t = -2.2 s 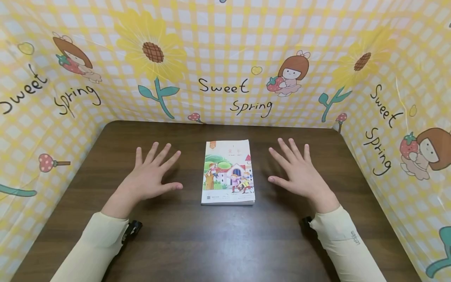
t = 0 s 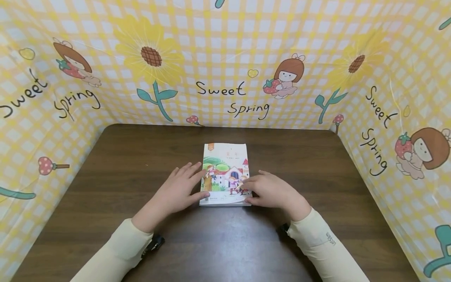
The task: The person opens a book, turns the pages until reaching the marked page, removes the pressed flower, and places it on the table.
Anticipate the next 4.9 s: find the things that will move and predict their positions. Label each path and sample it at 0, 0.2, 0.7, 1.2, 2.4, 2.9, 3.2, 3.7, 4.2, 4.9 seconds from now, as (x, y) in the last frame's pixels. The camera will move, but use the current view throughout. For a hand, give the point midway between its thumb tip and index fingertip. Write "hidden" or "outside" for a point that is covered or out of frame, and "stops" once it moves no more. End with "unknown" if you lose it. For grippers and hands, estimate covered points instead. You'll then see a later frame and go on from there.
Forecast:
illustrated paperback book: (225, 174) (226, 174) (227, 173) (226, 172) (209, 174) stops
left hand: (201, 182) (205, 187) (209, 193) (208, 180) (200, 190) (202, 189) (203, 191) (206, 192) (206, 179) (202, 184)
right hand: (238, 195) (239, 193) (230, 181) (235, 175) (234, 196) (239, 195) (239, 201) (234, 191) (230, 175) (231, 181)

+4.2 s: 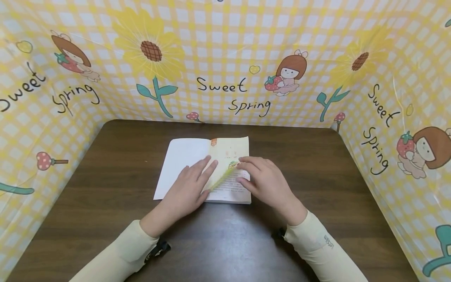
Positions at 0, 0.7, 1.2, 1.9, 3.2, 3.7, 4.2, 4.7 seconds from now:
left hand: (206, 177) (202, 182) (196, 181) unknown
right hand: (230, 173) (231, 178) (229, 192) (230, 192) (235, 181) (231, 179) (234, 171) (231, 183)

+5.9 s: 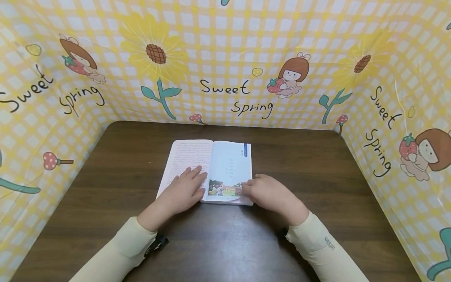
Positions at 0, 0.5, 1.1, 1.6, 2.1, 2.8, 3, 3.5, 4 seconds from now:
left hand: (199, 181) (205, 188) (205, 178) (201, 172) (201, 177) (196, 182) (198, 182) (204, 184) (204, 188)
right hand: (239, 194) (237, 183) (237, 172) (238, 175) (236, 186) (234, 193) (235, 195) (244, 191) (236, 180)

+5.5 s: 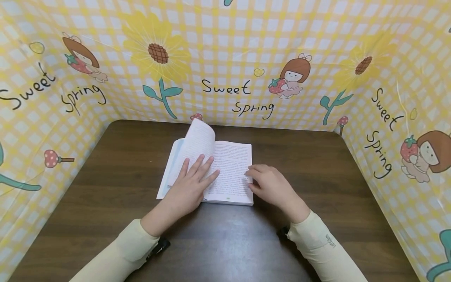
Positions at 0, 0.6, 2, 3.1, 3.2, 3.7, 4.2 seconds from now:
right hand: (239, 179) (234, 193) (245, 187) (240, 167) (240, 170) (236, 189) (236, 192)

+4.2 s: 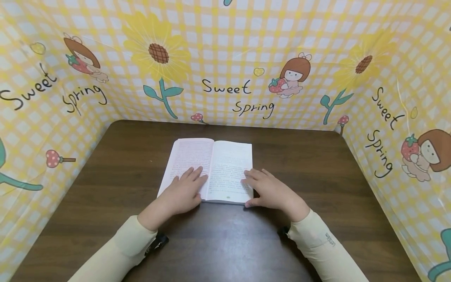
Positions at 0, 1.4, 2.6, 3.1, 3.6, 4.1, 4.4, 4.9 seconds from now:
left hand: (197, 183) (204, 186) (202, 173) (204, 181) stops
right hand: (236, 192) (242, 180) (240, 175) (236, 187) (236, 191) (237, 194) (241, 196) (244, 192)

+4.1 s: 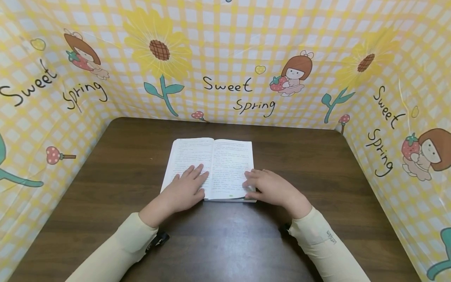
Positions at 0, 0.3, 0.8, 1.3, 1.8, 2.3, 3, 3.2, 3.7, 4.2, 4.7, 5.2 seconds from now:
left hand: (200, 180) (200, 180) (203, 181) (208, 185) (210, 185) (205, 171) (205, 177) (202, 178) (198, 180) (202, 180) (203, 180) (207, 182)
right hand: (237, 192) (241, 195) (244, 190) (243, 183) (237, 177) (241, 165) (241, 171) (240, 176) (236, 189) (236, 191) (237, 191) (244, 188)

